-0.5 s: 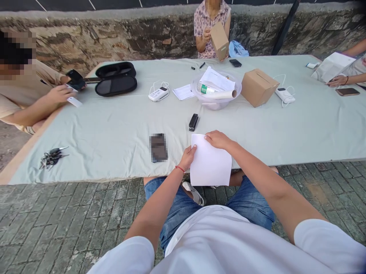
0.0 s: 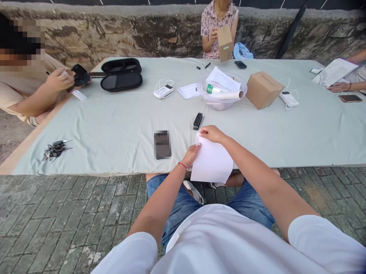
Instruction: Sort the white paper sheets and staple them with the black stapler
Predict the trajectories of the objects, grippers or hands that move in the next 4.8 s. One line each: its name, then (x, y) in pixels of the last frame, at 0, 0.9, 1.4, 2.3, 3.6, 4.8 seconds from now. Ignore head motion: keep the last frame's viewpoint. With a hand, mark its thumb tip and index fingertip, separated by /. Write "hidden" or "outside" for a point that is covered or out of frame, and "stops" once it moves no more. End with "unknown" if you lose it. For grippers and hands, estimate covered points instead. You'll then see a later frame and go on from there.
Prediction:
left hand: (201, 143)/(204, 147) (200, 147)/(203, 151) (196, 151)/(199, 152) (195, 148)/(199, 147) (194, 149)/(197, 147) (188, 144)/(191, 145)
right hand: (200, 135)/(200, 136) (201, 134)/(202, 137) (207, 139)/(211, 143) (224, 143)/(221, 143) (225, 144)/(222, 145) (226, 146)/(229, 154)

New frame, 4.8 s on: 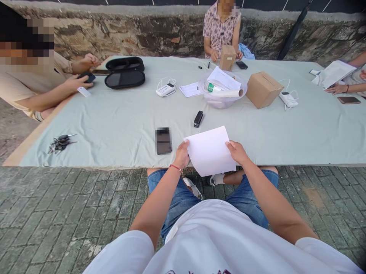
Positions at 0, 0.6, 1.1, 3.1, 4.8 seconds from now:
right hand: (226, 142)/(228, 150) (227, 145)/(226, 150) (228, 148)/(224, 151) (225, 166)/(223, 169) (225, 166)/(222, 168)

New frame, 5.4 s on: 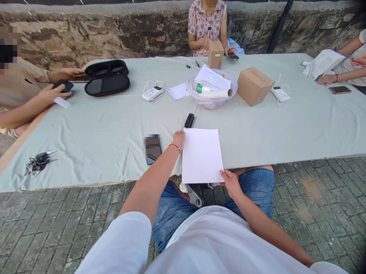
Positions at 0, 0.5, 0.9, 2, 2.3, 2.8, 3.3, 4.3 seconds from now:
stack of white paper sheets: (202, 155) (202, 155) (202, 154) (200, 151) (198, 153) (198, 156) (197, 157) (192, 164)
left hand: (186, 133)/(186, 133) (185, 135)/(182, 135) (186, 133)/(183, 133) (185, 149)/(184, 152) (182, 150)/(181, 154) (181, 150)/(181, 154) (181, 149)/(181, 154) (175, 159)/(175, 165)
right hand: (220, 171)/(217, 174) (219, 171)/(216, 173) (220, 169)/(218, 172) (217, 166)/(214, 170) (226, 148)/(228, 155) (177, 114)/(178, 109) (175, 115)/(178, 114) (227, 140)/(227, 148)

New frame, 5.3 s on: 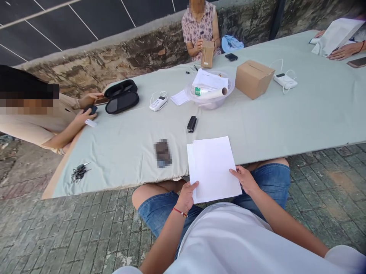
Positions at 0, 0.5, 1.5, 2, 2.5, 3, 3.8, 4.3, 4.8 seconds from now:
stack of white paper sheets: (213, 168) (221, 161) (225, 156) (228, 153) (224, 154) (216, 157) (216, 154) (208, 162) (215, 157)
left hand: (200, 182)/(200, 179) (198, 176)/(198, 176) (198, 180)/(199, 177) (191, 173)/(197, 170) (197, 177)/(197, 173) stops
right hand: (230, 171)/(231, 171) (247, 167)/(248, 165) (235, 170)/(237, 165) (238, 166)/(240, 161) (244, 164)/(244, 162) (229, 169)/(229, 167) (243, 161)/(242, 157) (229, 169)/(231, 166) (246, 160)/(246, 159)

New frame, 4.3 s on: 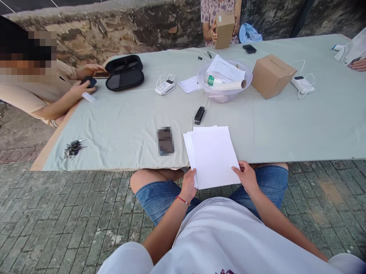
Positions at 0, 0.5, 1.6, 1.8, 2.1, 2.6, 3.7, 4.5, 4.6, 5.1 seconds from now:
stack of white paper sheets: (212, 157) (220, 153) (210, 161) (212, 159) (211, 117) (215, 128) (214, 129) (219, 127) (222, 124) (217, 143)
left hand: (196, 168)/(198, 166) (197, 169)/(198, 166) (197, 167)/(197, 166) (199, 164)/(199, 159) (189, 142)/(190, 126) (203, 138)/(202, 125) (204, 137)/(203, 132) (208, 141)/(205, 134) (208, 141)/(206, 134) (208, 156)/(208, 153)
right hand: (233, 167)/(234, 164) (251, 160)/(250, 159) (223, 169)/(219, 168) (227, 161)/(224, 159) (236, 140)/(231, 134) (234, 136)/(230, 122) (229, 137)/(225, 133) (227, 139)/(225, 131) (227, 140)/(225, 130) (230, 152)/(227, 152)

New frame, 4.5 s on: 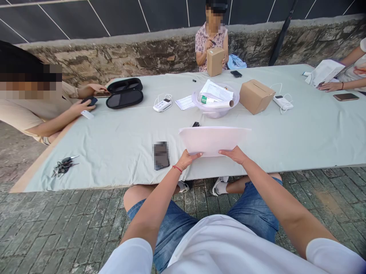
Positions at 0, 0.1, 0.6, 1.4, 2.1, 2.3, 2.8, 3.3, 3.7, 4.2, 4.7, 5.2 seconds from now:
stack of white paper sheets: (213, 141) (215, 138) (212, 156) (217, 182) (216, 183) (216, 184) (217, 187) (219, 191) stops
left hand: (202, 154)/(200, 147) (203, 154)/(201, 148) (203, 169)/(204, 165) (205, 189)/(206, 188) (199, 182)/(201, 181) (200, 182)/(201, 183) (202, 184)/(204, 183) (202, 184)/(206, 183) (204, 184)/(209, 186) (202, 180)/(205, 179) (201, 181)/(204, 180) (201, 177)/(203, 182)
right hand: (220, 152)/(218, 144) (220, 152)/(218, 143) (224, 164)/(222, 164) (235, 177)/(235, 184) (234, 177)/(231, 180) (233, 177)/(228, 180) (237, 165)/(237, 170) (205, 156)/(202, 156) (203, 156)/(202, 158) (201, 156)/(201, 159) stops

